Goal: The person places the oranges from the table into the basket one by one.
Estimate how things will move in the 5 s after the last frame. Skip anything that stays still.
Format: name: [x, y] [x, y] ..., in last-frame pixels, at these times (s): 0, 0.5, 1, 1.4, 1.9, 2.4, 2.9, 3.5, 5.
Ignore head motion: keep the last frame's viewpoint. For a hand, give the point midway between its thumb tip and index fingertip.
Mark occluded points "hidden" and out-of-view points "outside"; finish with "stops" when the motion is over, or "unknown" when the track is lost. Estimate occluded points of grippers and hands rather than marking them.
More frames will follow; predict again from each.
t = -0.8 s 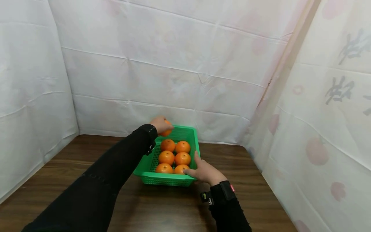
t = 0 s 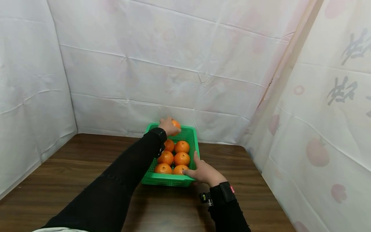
orange: [174, 128] [177, 131] [178, 134] [177, 136] [173, 141] stops
left hand: [175, 126] [177, 129] [179, 132] [178, 134] [173, 137] [172, 135] [173, 133] [159, 142] [151, 159]

